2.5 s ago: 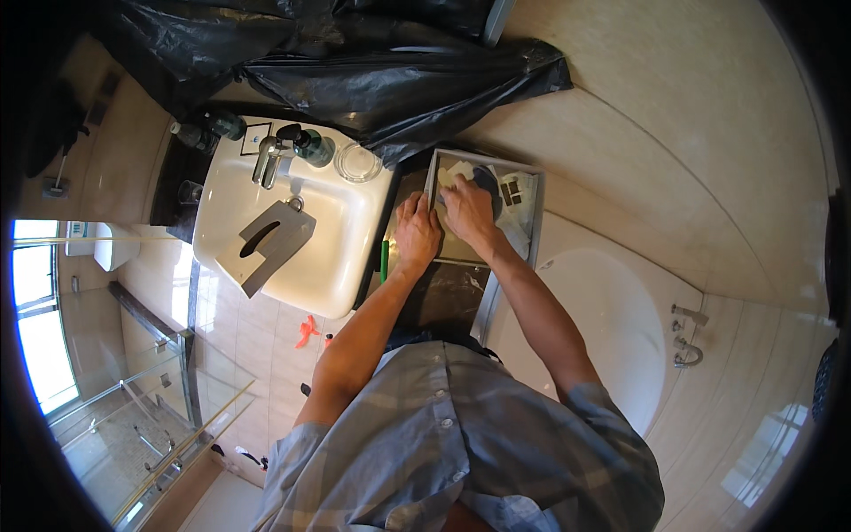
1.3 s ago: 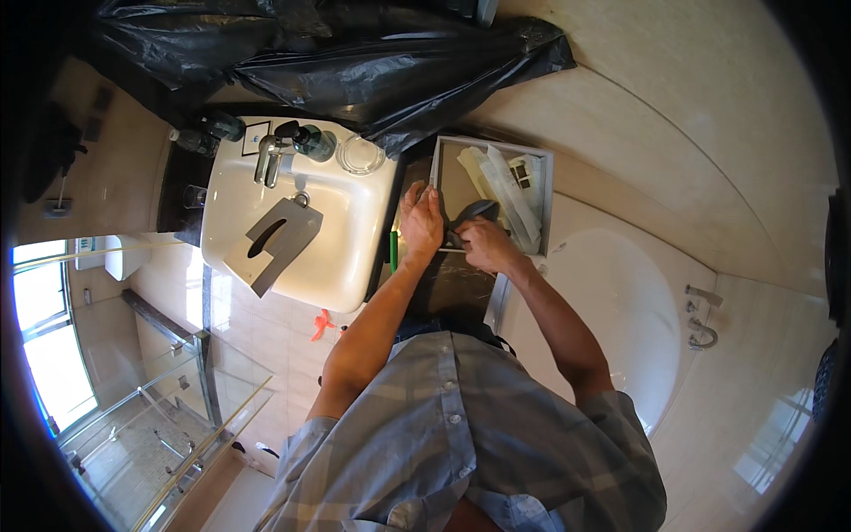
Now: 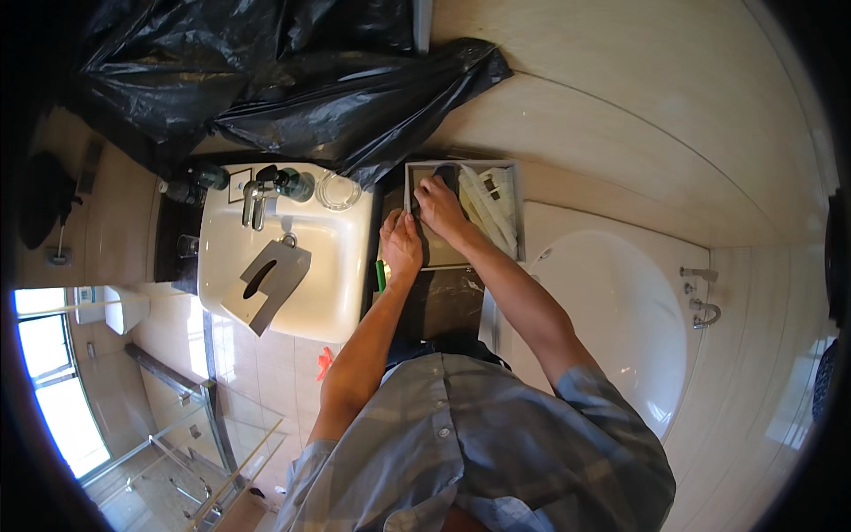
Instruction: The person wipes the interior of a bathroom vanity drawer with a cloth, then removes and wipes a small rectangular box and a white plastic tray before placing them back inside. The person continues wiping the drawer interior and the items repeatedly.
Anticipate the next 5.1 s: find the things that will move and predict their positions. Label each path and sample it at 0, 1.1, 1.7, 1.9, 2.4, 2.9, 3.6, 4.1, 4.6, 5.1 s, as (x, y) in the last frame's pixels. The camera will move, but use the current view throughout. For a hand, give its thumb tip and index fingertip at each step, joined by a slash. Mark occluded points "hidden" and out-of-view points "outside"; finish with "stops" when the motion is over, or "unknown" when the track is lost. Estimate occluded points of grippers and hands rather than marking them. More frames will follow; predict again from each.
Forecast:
dark blue-grey cloth: (444, 180) (465, 266) (483, 228) (483, 228) (483, 229) (486, 254) (464, 250) (485, 258) (471, 265) (477, 251)
bunch of white toiletry sachets: (488, 209) (464, 202) (457, 198) (451, 198) (451, 198) (451, 198) (453, 197) (457, 200) (453, 201) (450, 197)
small clear packet with dark striped contents: (491, 186) (491, 186) (492, 187) (487, 187) (490, 189) (438, 223) stops
right hand: (422, 203)/(420, 195) (470, 248)/(482, 220) (492, 196)/(507, 193) (495, 198)/(501, 197) (492, 198)/(490, 202) (493, 224)/(504, 214) (465, 228)/(464, 213) (497, 231)/(508, 218) (479, 237)/(489, 217) (479, 220)/(482, 209)

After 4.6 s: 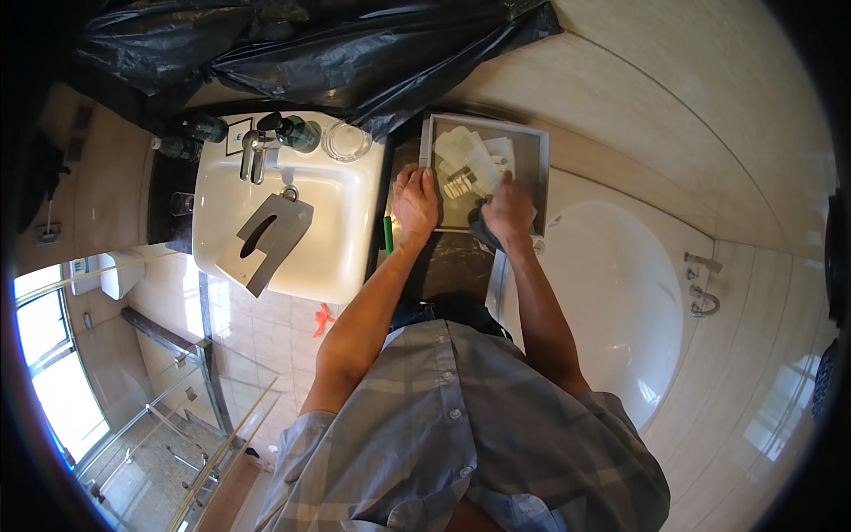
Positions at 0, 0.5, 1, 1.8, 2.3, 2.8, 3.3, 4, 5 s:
dark blue-grey cloth: (484, 227) (491, 213) (508, 212) (468, 240) (513, 216) (501, 158) (506, 146) (518, 151) (482, 176)
bunch of white toiletry sachets: (469, 158) (466, 155) (484, 151) (458, 160) (456, 154) stops
left hand: (429, 171)/(424, 170) (422, 171)/(417, 170) (423, 170)/(420, 169) (442, 166)/(412, 154) (481, 186)/(446, 137) (456, 181)/(445, 141) stops
right hand: (495, 199)/(506, 178) (495, 181)/(500, 170) (511, 186)/(517, 177) (472, 210)/(476, 207) (534, 172)/(539, 170) (472, 180)/(473, 154) (500, 162)/(512, 141) (512, 175)/(519, 162) (485, 183)/(488, 172)

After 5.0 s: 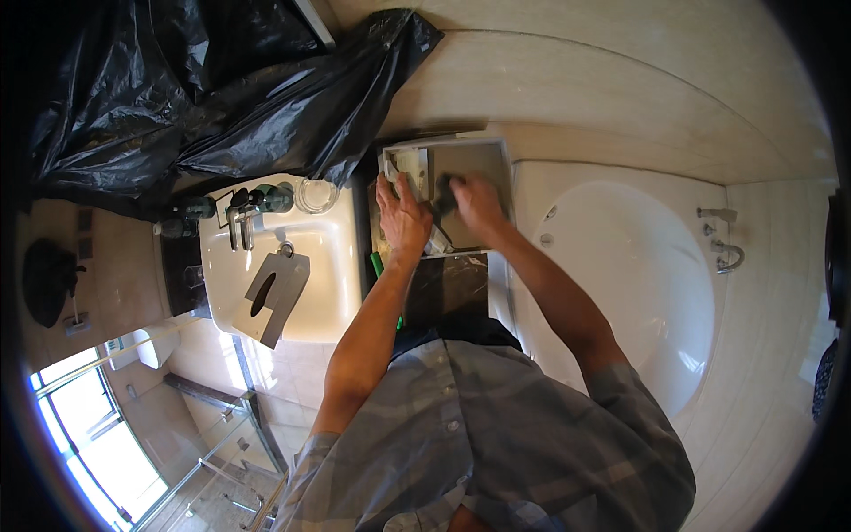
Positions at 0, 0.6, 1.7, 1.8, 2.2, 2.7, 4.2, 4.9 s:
dark blue-grey cloth: (449, 194) (452, 236) (476, 211) (478, 220) (454, 234) (451, 164) (528, 233) (526, 246)
grey rectangular drawer tray: (445, 197) (445, 192) (449, 195) (450, 195) (449, 197) (451, 194) (452, 198) (456, 212)
bunch of white toiletry sachets: (408, 180) (408, 179) (409, 186) (410, 186) (409, 187) (410, 183) (448, 191) (452, 308)
left hand: (417, 207)/(401, 173) (415, 204)/(396, 171) (424, 203)/(400, 171) (427, 204)/(401, 170) (427, 204)/(400, 170) (421, 205)/(401, 173) (466, 208)/(456, 196) (406, 241)/(399, 234)
right hand: (454, 200)/(455, 188) (460, 246)/(459, 243) (494, 229)/(502, 225) (498, 241)/(503, 237) (471, 257)/(468, 251) (453, 171)/(458, 165) (517, 225)/(523, 230) (516, 242)/(530, 247)

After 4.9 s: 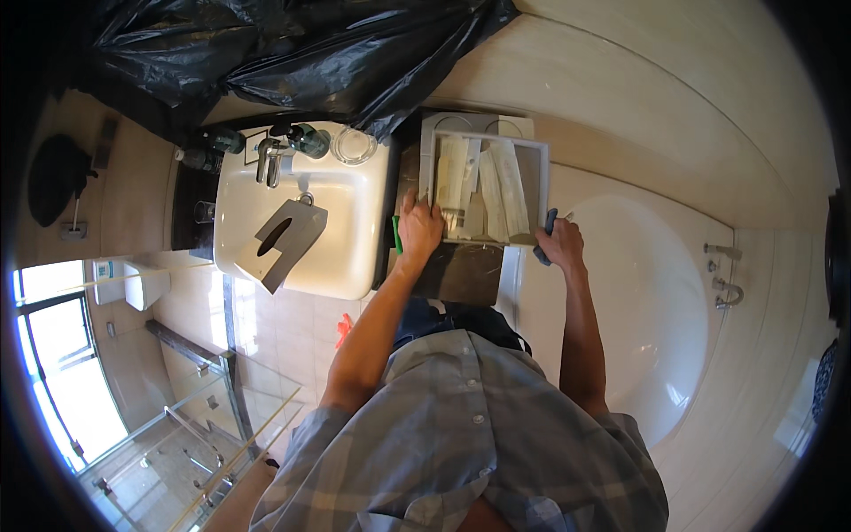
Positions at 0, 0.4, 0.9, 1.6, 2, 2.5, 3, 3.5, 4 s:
dark blue-grey cloth: (547, 237) (528, 321) (523, 303) (508, 272) (513, 246) (520, 269) (478, 232) (458, 236) (453, 231)
grey rectangular drawer tray: (488, 189) (475, 279) (472, 257) (457, 238) (461, 228) (465, 224) (461, 216) (460, 213) hidden
left hand: (434, 208)/(428, 200) (420, 291)/(418, 289) (420, 270)/(416, 270) (408, 241)/(402, 235) (413, 217)/(406, 211) (422, 250)/(423, 248) (437, 216)/(440, 208) (426, 232)/(427, 225) (427, 197)/(426, 212)
right hand: (539, 231)/(551, 239) (522, 317)/(533, 321) (518, 301)/(528, 303) (502, 272)/(514, 275) (508, 244)/(520, 248) (516, 257)/(516, 262) (480, 225)/(480, 219) (465, 215)/(470, 219) (468, 216)/(468, 218)

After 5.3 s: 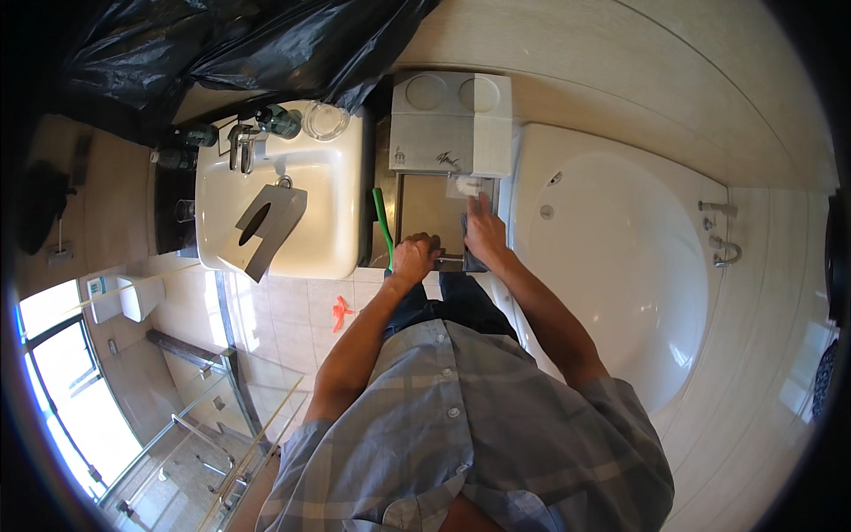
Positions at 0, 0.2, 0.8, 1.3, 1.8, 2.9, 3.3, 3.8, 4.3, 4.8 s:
dark blue-grey cloth: (469, 239) (472, 250) (461, 239) (453, 223) (455, 195) (434, 194) (417, 187) (427, 239) (483, 227) (434, 219)
white item in clear plastic wrapper: (468, 186) (466, 187) (449, 202) (443, 147) stops
left hand: (436, 253)/(430, 242) (441, 258)/(438, 247) (440, 256)/(437, 246) (416, 231)/(413, 227) (403, 238)/(400, 245) (404, 242)/(402, 248) (405, 244)/(399, 246) stops
right hand: (470, 226)/(473, 202) (468, 208)/(469, 182) (470, 221)/(463, 199) (457, 225)/(455, 202) (451, 214)/(461, 192) (417, 194)/(424, 189) (409, 196)/(414, 185) (413, 254)/(413, 246) (479, 245)/(480, 236) (435, 240)/(430, 223)

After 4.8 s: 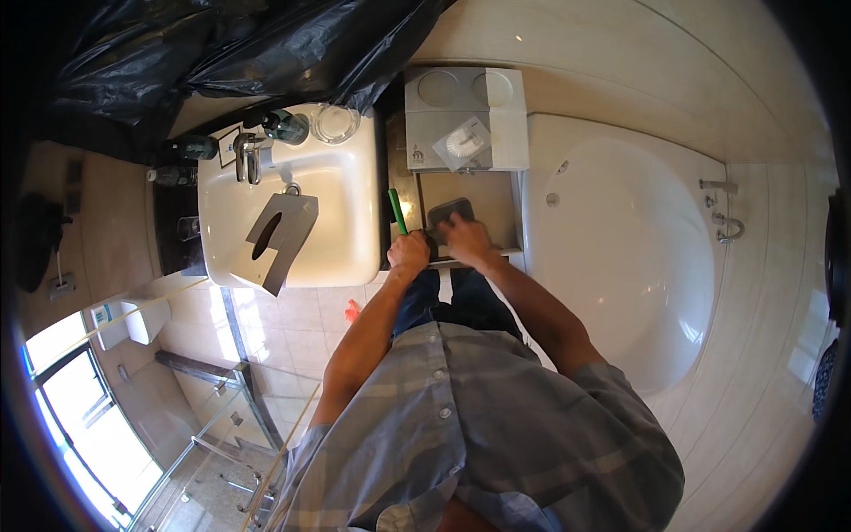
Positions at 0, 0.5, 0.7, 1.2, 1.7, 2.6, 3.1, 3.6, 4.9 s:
dark blue-grey cloth: (451, 215) (444, 187) (476, 183) (506, 229) (518, 228) (534, 225) (526, 204) (429, 274) (512, 172)
grey rectangular drawer tray: (469, 217) (469, 217) (465, 218) (464, 217) (467, 217) (474, 250) (486, 233) (466, 223) (481, 243)
left hand: (422, 240)/(416, 241) (422, 238)/(416, 244) (424, 238)/(417, 243) (425, 237)/(418, 241) (477, 261)/(475, 252) (484, 299)/(483, 294) (436, 253)/(443, 266) (413, 270)/(416, 258) (429, 255)/(442, 266)
right hand: (453, 236)/(447, 220) (440, 200)/(442, 192) (478, 184)/(481, 181) (484, 234)/(485, 233) (530, 223)/(525, 231) (554, 208)/(548, 214) (524, 223)/(534, 197) (430, 309)/(419, 291) (514, 176)/(515, 183)

